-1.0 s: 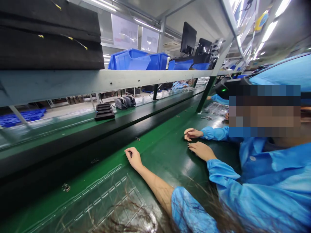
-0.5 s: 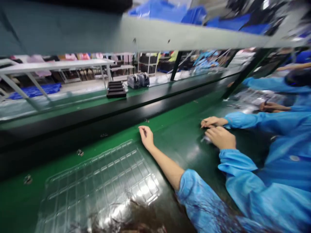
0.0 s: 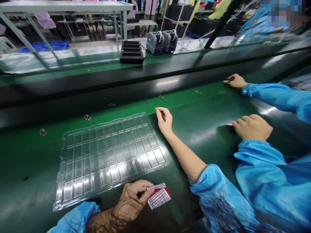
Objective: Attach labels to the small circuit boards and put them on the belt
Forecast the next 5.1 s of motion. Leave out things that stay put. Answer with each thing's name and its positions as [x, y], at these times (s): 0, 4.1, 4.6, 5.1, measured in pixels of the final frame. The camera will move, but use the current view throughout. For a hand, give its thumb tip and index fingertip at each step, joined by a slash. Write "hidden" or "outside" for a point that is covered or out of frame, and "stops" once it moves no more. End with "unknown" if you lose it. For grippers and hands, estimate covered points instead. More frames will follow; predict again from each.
red and white label sheet: [159, 196] [166, 213] [174, 222] [175, 218]
black tweezers: [163, 116] hidden hidden [198, 194]
left hand: [154, 191]/[156, 191] [162, 207]/[163, 203] [169, 216]/[169, 208] [167, 211]/[168, 205]

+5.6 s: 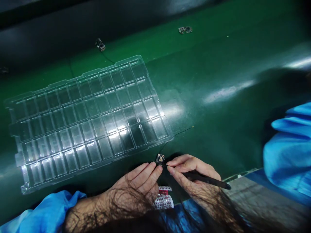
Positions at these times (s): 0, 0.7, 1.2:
black tweezers: [201, 177] [200, 179] [194, 180]

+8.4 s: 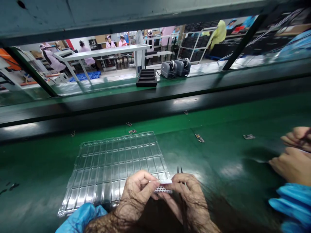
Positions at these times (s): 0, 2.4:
black tweezers: [182, 188] [197, 190]
small circuit board with wire: [199, 138] [177, 181]
right hand: [163, 191]/[165, 187] [182, 184]/[184, 180]

